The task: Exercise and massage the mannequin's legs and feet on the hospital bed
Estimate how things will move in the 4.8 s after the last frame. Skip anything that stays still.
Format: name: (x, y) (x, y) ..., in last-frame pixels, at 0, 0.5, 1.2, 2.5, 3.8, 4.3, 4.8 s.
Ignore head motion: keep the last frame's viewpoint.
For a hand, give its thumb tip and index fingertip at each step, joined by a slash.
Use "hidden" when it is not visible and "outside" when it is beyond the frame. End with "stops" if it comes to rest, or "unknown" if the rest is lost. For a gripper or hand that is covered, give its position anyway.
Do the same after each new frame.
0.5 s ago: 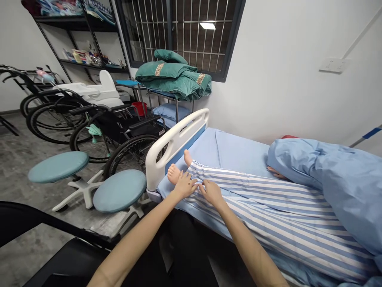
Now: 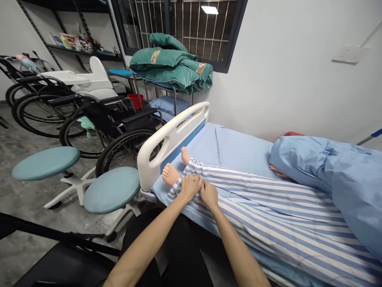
left hand: (199, 177)/(198, 180) (197, 180)/(195, 182) (199, 180)/(195, 182) (201, 184)/(201, 184) stops

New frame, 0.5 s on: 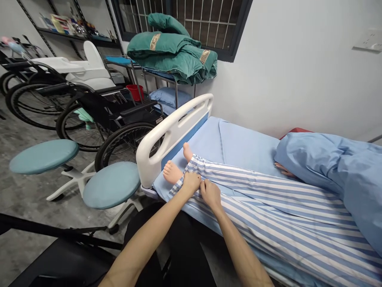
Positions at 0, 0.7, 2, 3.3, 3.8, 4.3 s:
left hand: (199, 178)/(197, 180) (201, 179)/(197, 179) (204, 182)/(203, 182) stops

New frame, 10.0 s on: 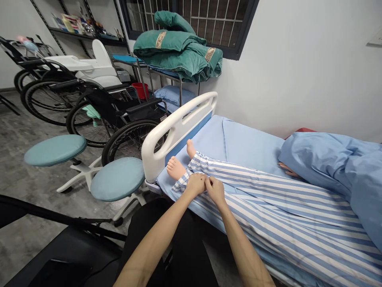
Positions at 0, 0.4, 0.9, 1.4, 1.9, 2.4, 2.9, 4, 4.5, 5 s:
left hand: (207, 181)/(205, 180) (207, 181)/(205, 180) (207, 181)/(205, 180) (207, 181)/(205, 180) (207, 181)/(205, 180) (206, 180)/(205, 180) (206, 181)/(205, 181) (201, 193)/(201, 192) (195, 205)/(198, 202) (192, 215)/(197, 208)
right hand: (208, 179)/(207, 187) (208, 179)/(207, 187) (208, 179)/(207, 187) (208, 179)/(207, 187) (208, 179)/(208, 187) (208, 179)/(207, 187) (208, 178)/(209, 187) (204, 186)/(203, 194) (199, 201)/(196, 209) (195, 209)/(192, 217)

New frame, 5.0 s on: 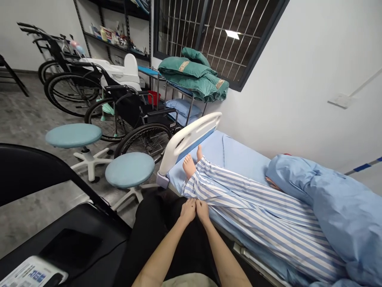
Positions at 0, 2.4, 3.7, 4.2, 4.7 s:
left hand: (195, 206)/(198, 202) (202, 212)/(201, 214) (208, 224)/(206, 224) outside outside
right hand: (199, 201)/(195, 207) outside outside outside outside

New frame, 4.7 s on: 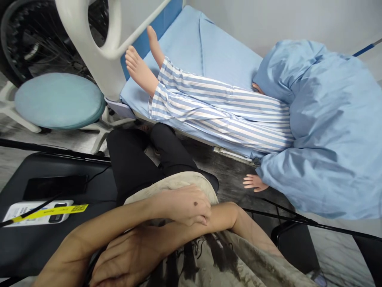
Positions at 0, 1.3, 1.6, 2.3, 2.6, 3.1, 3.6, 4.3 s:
left hand: (208, 222)/(203, 224) (96, 135)/(92, 135) (106, 137)/(105, 133) (154, 91)/(156, 96) (181, 76)/(178, 87) (215, 93)/(208, 101) (251, 115)/(245, 121) (261, 127)/(256, 131)
right hand: outside (123, 241)/(116, 239) (126, 212)/(123, 212) (170, 106)/(171, 113) (184, 82)/(185, 95) (228, 96)/(224, 108) (261, 115)/(255, 124) (291, 129)/(282, 134)

